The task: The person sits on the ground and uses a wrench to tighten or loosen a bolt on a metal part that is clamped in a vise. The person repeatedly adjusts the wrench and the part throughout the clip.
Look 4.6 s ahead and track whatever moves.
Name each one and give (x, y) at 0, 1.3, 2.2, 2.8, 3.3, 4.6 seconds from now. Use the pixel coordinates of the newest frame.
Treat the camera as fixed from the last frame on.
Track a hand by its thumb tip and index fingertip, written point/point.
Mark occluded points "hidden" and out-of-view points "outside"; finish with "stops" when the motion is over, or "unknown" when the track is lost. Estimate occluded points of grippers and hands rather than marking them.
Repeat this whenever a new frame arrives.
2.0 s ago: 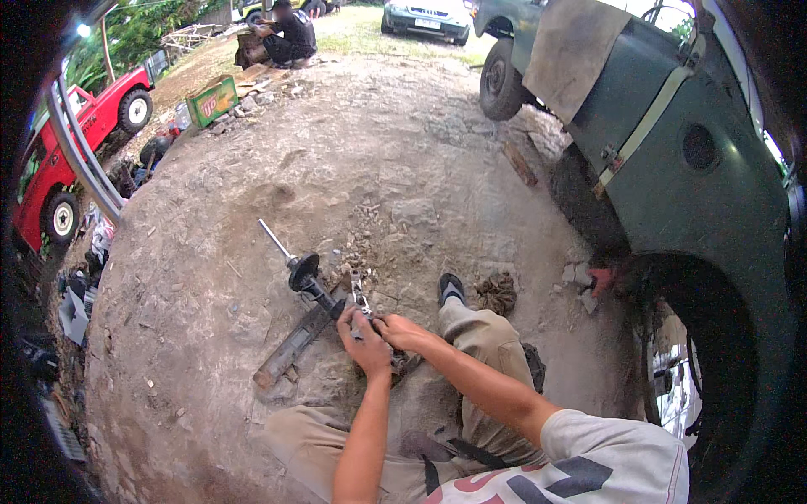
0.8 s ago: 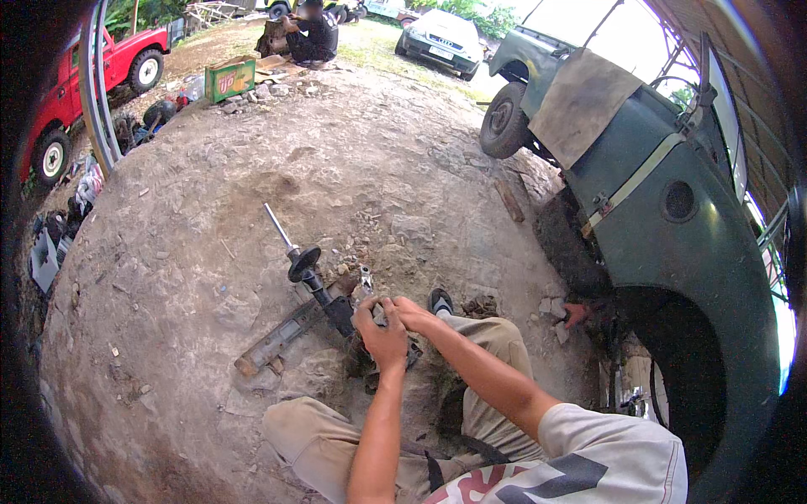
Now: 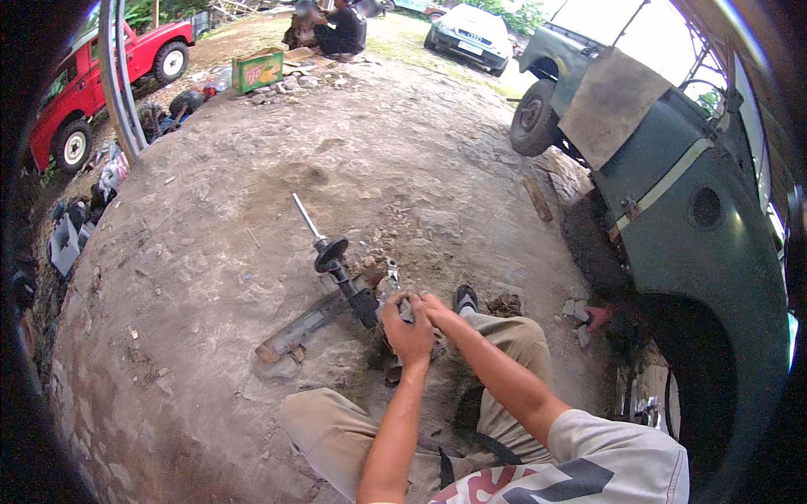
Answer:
right hand: (404, 293)/(404, 302) (401, 296)/(398, 303) (403, 310)/(397, 306) (404, 304)/(400, 307) (409, 306)/(402, 304) (426, 297)/(421, 299)

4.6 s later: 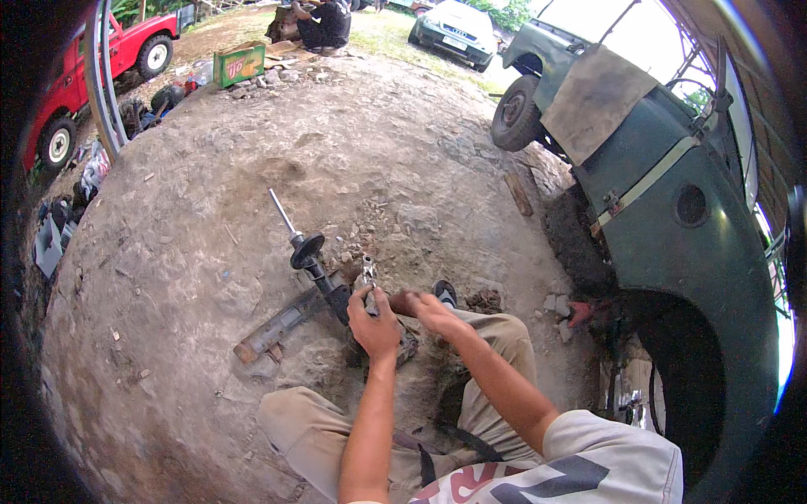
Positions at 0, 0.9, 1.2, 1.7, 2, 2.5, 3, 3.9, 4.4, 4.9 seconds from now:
reddish-brown sandpaper piece: (401, 302) (393, 325) (400, 322) (402, 312) (398, 305) (390, 292) (387, 309) hidden hidden (384, 293)
right hand: (404, 294)/(399, 296) (386, 324)/(386, 326) (398, 312)/(396, 320) (393, 309)/(389, 311) (396, 310)/(395, 318) (389, 294)/(387, 298) (383, 302)/(385, 312) (370, 289)/(373, 296) stops

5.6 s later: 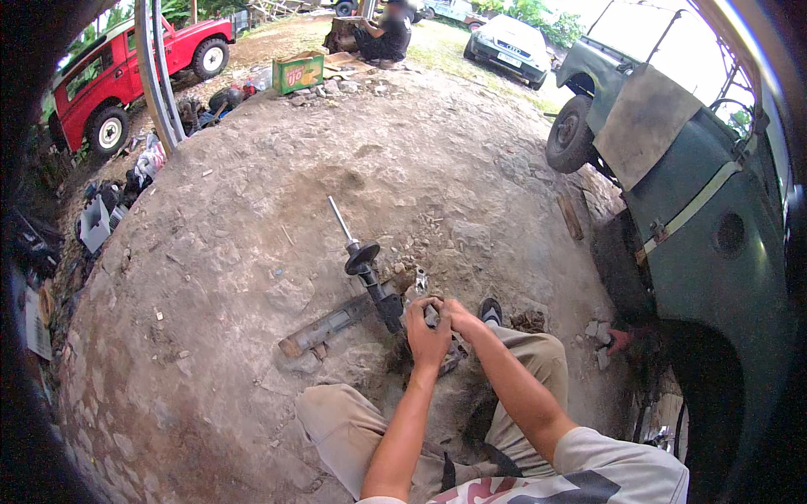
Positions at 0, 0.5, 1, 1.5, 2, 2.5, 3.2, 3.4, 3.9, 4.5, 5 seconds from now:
reddish-brown sandpaper piece: hidden hidden (445, 303) (448, 310) (450, 316) (440, 313) (435, 321) (447, 316) (440, 306) (442, 301) (437, 312)
left hand: (446, 305)/(432, 300) (448, 304)/(436, 298) (440, 301)/(429, 297) (440, 304)/(431, 298) (436, 302)/(430, 298) (435, 299)/(429, 296) (426, 300)/(422, 295) (424, 301)/(422, 298) (441, 302)/(428, 298) (435, 299)/(427, 293) (422, 298)/(426, 294)
right hand: (427, 296)/(428, 311) (432, 297)/(428, 304) (442, 297)/(437, 302) (434, 315)/(434, 320) (439, 309)/(435, 320) (435, 310)/(433, 317) (436, 318)/(432, 323) (449, 312)/(443, 316) (441, 295)/(437, 304) (428, 298)/(429, 301) (442, 310)/(438, 310)

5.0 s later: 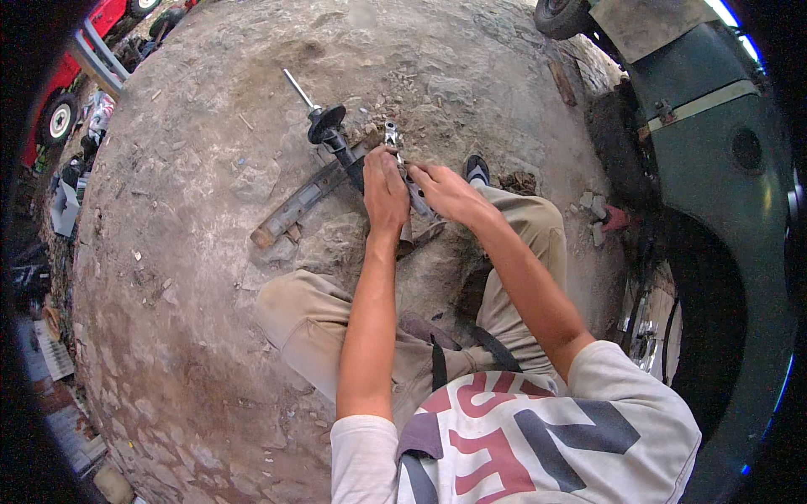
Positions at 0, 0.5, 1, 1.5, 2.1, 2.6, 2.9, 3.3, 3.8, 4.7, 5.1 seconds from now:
reddish-brown sandpaper piece: (409, 171) (411, 167) (414, 176) (434, 180) (437, 178) (454, 175) (439, 188) (438, 192) (438, 183) (422, 170) (428, 168)
left hand: (387, 156)/(393, 151) (389, 157)/(393, 151) (385, 157)/(388, 151) (415, 158)/(398, 151) (418, 158)/(402, 155) (411, 153)/(390, 147) (410, 150)/(396, 147) (403, 152)/(391, 151) (414, 155)/(400, 150) (402, 154)/(394, 150) (402, 155)/(398, 152)
right hand: (414, 168)/(410, 169) (419, 174)/(415, 168) (428, 170)/(422, 166) (436, 179)/(427, 177) (439, 184)/(436, 178) (460, 182)/(456, 176) (445, 188)/(442, 182) (445, 204)/(443, 193) (448, 181)/(445, 180) (431, 163)/(424, 169) (435, 151)/(433, 153)

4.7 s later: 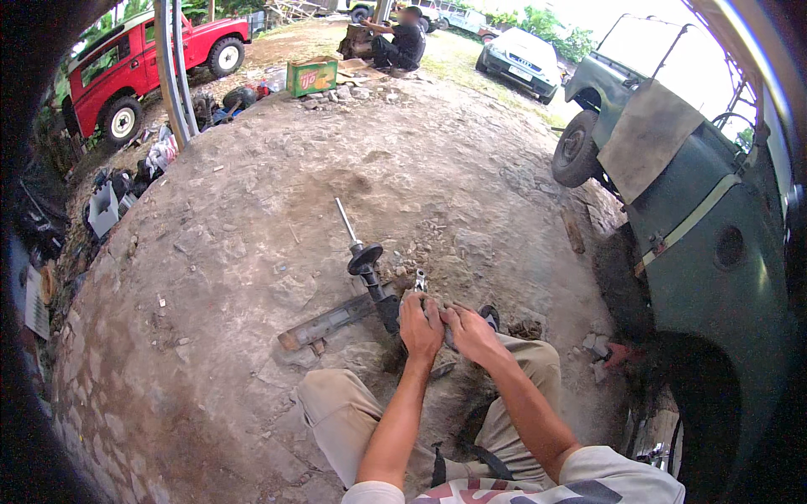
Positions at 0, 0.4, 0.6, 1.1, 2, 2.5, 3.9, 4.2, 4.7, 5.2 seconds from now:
reddish-brown sandpaper piece: (445, 315) (450, 314) (442, 315) (441, 305) (439, 316) (441, 313) (448, 329) (451, 331) (453, 335) (489, 333)
right hand: (453, 310)/(446, 314) (457, 301)/(455, 302) (445, 309)/(446, 318) (443, 306)/(442, 306) (442, 315)/(442, 317) (444, 313)/(445, 320) (455, 331)/(452, 325) (459, 331)/(458, 335) (464, 343)/(454, 335) (494, 335)/(483, 329)

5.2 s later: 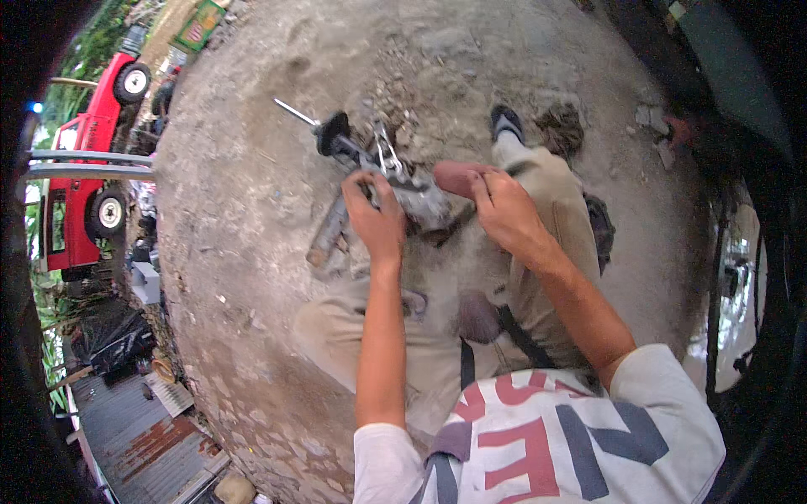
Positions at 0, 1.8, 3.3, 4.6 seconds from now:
small grey metal part: (371, 194) (401, 199) (397, 192) (392, 195)
reddish-brown sandpaper piece: (459, 178) (435, 184) hidden hidden
left hand: (376, 181)/(372, 179) (397, 191)/(390, 186) (398, 184)/(392, 178) (392, 189)/(386, 181)
right hand: (464, 182)/(453, 173) (420, 189)/(437, 196) (412, 169)/(423, 170) (410, 173)/(409, 163)

